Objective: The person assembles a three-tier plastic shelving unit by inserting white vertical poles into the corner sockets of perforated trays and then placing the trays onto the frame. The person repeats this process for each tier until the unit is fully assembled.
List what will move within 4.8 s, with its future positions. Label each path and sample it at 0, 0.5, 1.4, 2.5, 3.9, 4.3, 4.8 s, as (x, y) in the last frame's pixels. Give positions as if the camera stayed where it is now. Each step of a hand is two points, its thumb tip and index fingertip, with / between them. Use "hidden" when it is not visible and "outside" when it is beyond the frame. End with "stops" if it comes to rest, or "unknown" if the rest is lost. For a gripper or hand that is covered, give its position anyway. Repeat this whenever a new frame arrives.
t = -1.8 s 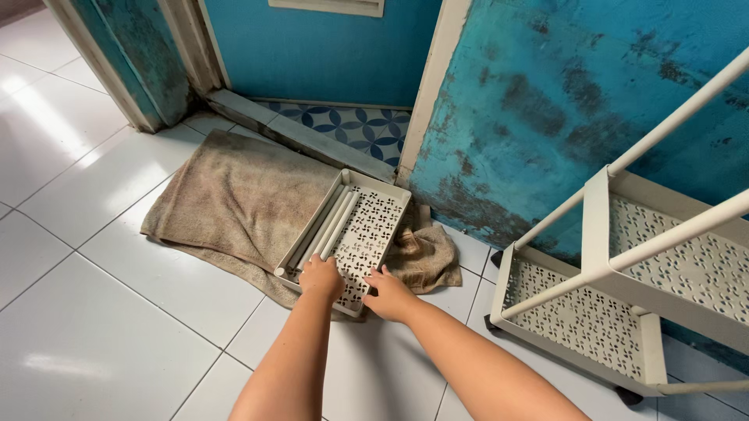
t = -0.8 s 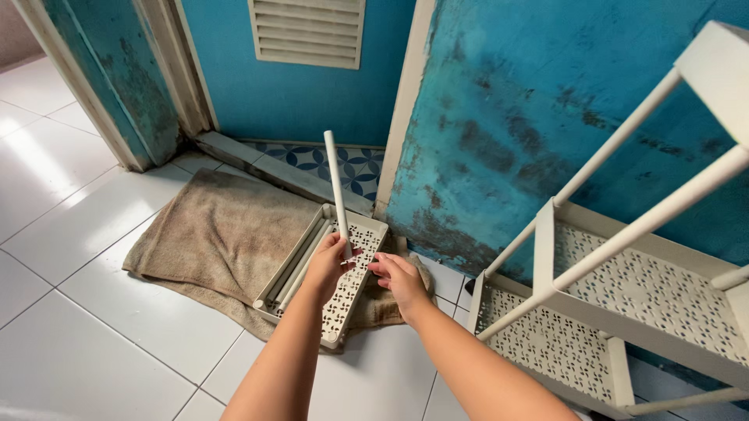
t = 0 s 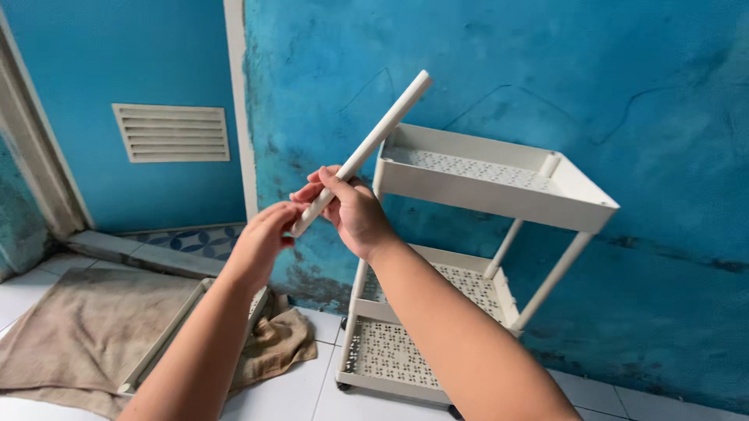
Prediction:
white plastic pole: (359, 154) (629, 58) (695, 97) (672, 100) (662, 103) (651, 134) (651, 134)
left hand: (289, 210)/(307, 211) (437, 107)/(439, 109) (577, 241)/(552, 210) (573, 243)/(543, 213) (574, 242)/(551, 202) (480, 210)/(475, 170) (268, 262)/(262, 243)
right hand: (329, 168)/(316, 177) (584, 66)/(572, 98) (643, 117)/(661, 151) (620, 125)/(627, 159) (591, 163)/(623, 157) (512, 204)/(573, 169) (310, 271)/(312, 247)

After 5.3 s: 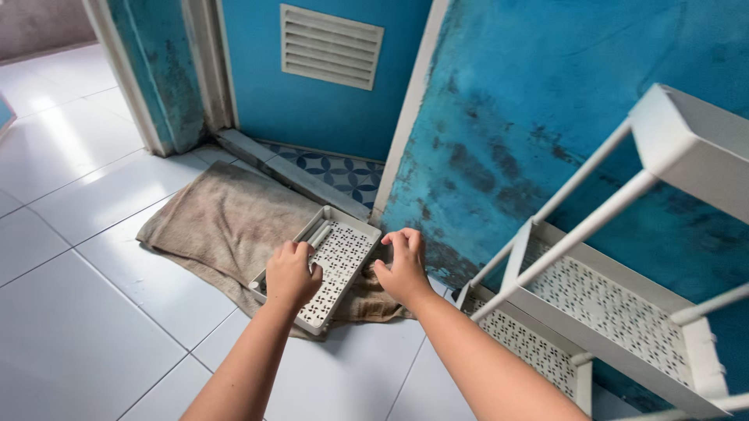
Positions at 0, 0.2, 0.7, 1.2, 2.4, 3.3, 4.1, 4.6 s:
white plastic pole: (318, 239) (318, 239) (312, 259) (320, 252) outside outside outside outside
left hand: (315, 266)/(310, 252) (295, 289)/(289, 276) (290, 295)/(290, 288) (314, 288)/(312, 293) (576, 148)/(564, 129) (739, 156)/(683, 103) (745, 160)/(690, 106) (720, 158)/(678, 111)
right hand: (379, 264)/(386, 241) (350, 278)/(355, 256) (335, 304)/(337, 283) (343, 294)/(350, 285) outside outside outside outside

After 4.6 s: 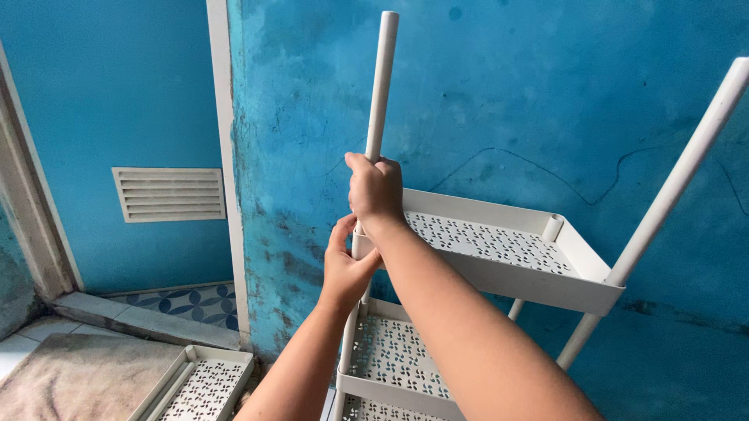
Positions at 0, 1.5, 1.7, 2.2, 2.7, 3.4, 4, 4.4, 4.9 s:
white plastic pole: (376, 131) (382, 97) stops
white plastic pole: (172, 392) (172, 392) (172, 392) (172, 392) (172, 392) (176, 402) (188, 410) (196, 394) (249, 346)
left hand: (388, 244)/(367, 216) (363, 239)/(366, 211) (344, 286)/(340, 267) (196, 388)/(202, 377) outside outside outside (186, 419)/outside (202, 321)/(207, 340)
right hand: (353, 155)/(358, 178) (327, 235)/(365, 196) (304, 304)/(320, 270) (217, 407)/(233, 391) outside outside outside outside/(229, 394) (229, 346)/(236, 356)

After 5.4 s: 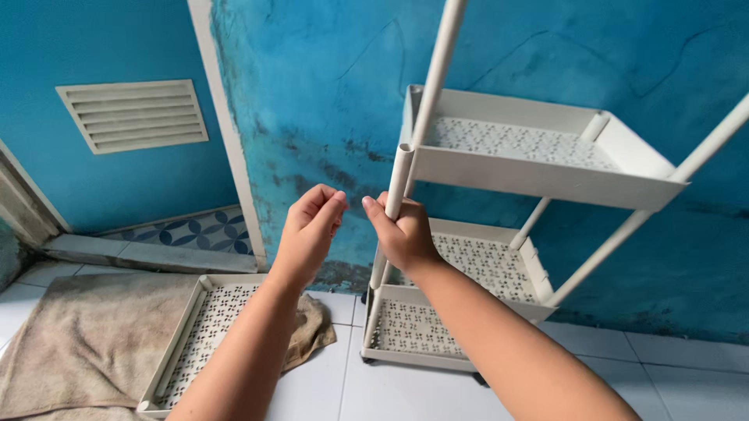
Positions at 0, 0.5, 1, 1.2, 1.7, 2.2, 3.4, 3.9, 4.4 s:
white plastic pole: (391, 210) outside outside outside outside (702, 7) (663, 16) (670, 21) (657, 30)
left hand: (341, 196)/(343, 208) (565, 20)/(557, 47) (545, 84)/(523, 101) (537, 105)/(517, 116) (529, 150)/(502, 143) (543, 171)/(510, 132) (572, 176)/(505, 135) (564, 171)/(501, 136) (571, 175)/(495, 132)
right hand: (366, 200)/(383, 226) outside/(637, 27) outside outside outside outside/(697, 9) outside/(660, 23) outside/(652, 31) (629, 22)/(641, 56)

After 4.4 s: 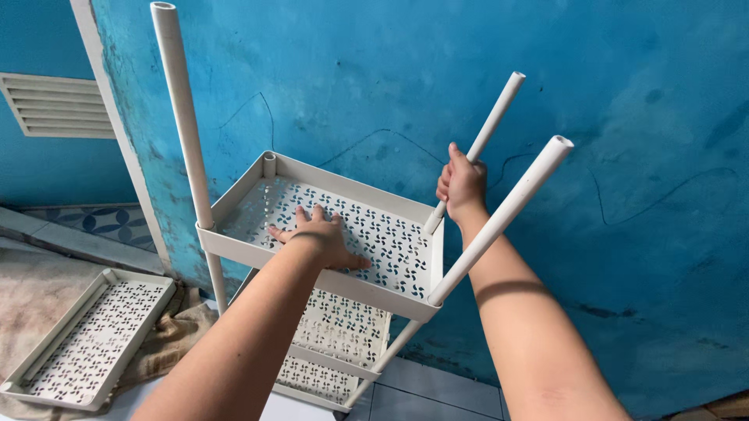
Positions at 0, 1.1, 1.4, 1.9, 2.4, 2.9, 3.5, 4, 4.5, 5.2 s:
white plastic pole: hidden hidden hidden hidden hidden hidden (92, 322) (95, 336) (108, 307) (77, 270)
left hand: (373, 271)/(337, 214) (353, 205)/(346, 207) (326, 233)/(321, 225) (70, 276)/(56, 263) outside (23, 377)/(25, 372) (81, 373)/(72, 363) (87, 382)/(77, 393) (79, 337)/(85, 346) (49, 248)/(68, 243)
right hand: (453, 142)/(460, 173) (506, 234)/(521, 226) (515, 252)/(563, 246) (202, 285)/(226, 269) (3, 350)/(0, 327) (91, 353)/(98, 339) (128, 361)/(135, 350) (147, 357)/(154, 347) (120, 346)/(136, 311) (65, 260)/(80, 263)

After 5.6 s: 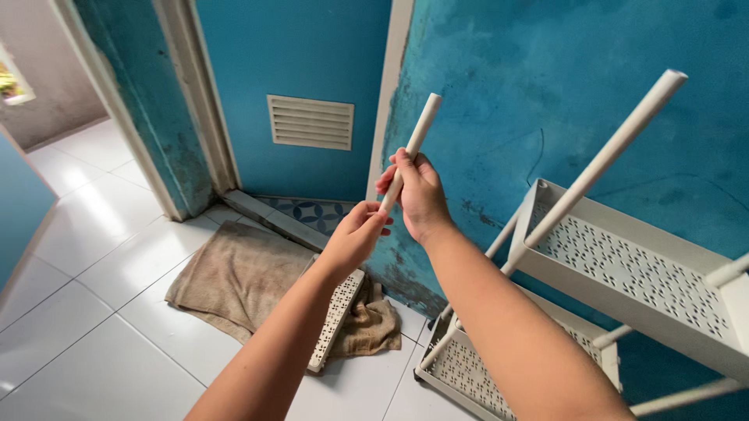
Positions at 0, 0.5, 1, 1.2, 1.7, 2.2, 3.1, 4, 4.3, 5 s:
white plastic pole: (406, 160) (418, 88) outside (589, 0) outside outside (657, 127) (607, 100) stops
left hand: (382, 215)/(387, 211) (366, 161)/(373, 156) (424, 99)/(430, 98) (459, 93)/(462, 93) (556, 52)/(553, 51) (585, 115)/(581, 111) (553, 211)/(528, 211) (537, 210)/(517, 209) (532, 210)/(516, 209) (522, 212)/(513, 213)
right hand: (402, 152)/(392, 162) (400, 53)/(407, 84) outside outside outside outside (650, 100)/(647, 130) (585, 92)/(578, 102) (588, 91)/(575, 102) (572, 100)/(570, 121)

